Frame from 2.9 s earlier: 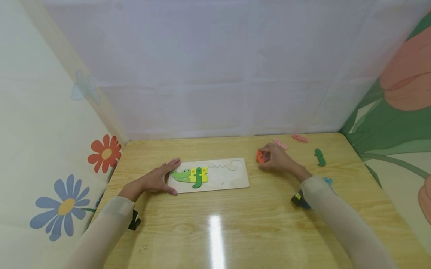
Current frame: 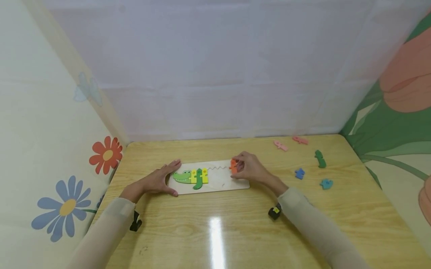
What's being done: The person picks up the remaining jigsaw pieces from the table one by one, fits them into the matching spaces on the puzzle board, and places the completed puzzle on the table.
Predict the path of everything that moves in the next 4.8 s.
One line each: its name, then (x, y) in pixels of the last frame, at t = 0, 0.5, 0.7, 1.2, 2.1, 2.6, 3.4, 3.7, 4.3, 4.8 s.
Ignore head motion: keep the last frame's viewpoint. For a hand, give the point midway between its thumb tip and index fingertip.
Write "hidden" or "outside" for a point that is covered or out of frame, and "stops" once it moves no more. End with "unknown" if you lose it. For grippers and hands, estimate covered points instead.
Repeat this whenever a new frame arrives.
orange jigsaw piece: (234, 167) (228, 167) (225, 168) (219, 169) (214, 172) (213, 173) (211, 175) stops
right hand: (225, 168) (219, 170) (216, 170) (210, 172) (206, 174) (204, 176) (201, 177) stops

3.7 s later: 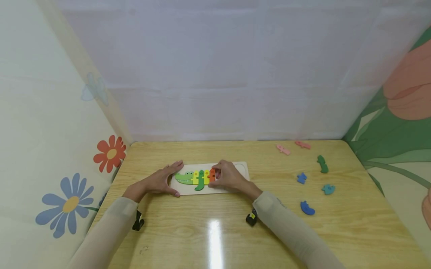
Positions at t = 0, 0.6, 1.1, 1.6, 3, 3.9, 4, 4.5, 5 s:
right hand: (202, 179) (202, 178) (202, 178) (202, 178) (207, 177) (220, 174) (221, 174) (227, 171) (238, 167)

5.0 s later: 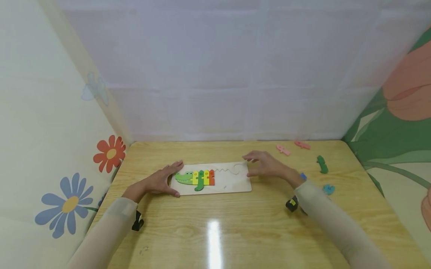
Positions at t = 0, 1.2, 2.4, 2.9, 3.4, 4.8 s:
right hand: (238, 167) (260, 158) (273, 154) (274, 153) (276, 153) (272, 153)

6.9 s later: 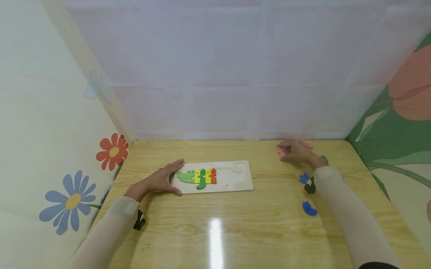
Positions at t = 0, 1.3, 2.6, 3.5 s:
light pink jigsaw piece: (281, 152) (282, 153) (282, 155) (274, 158)
right hand: (272, 153) (274, 154) (271, 156) (264, 159)

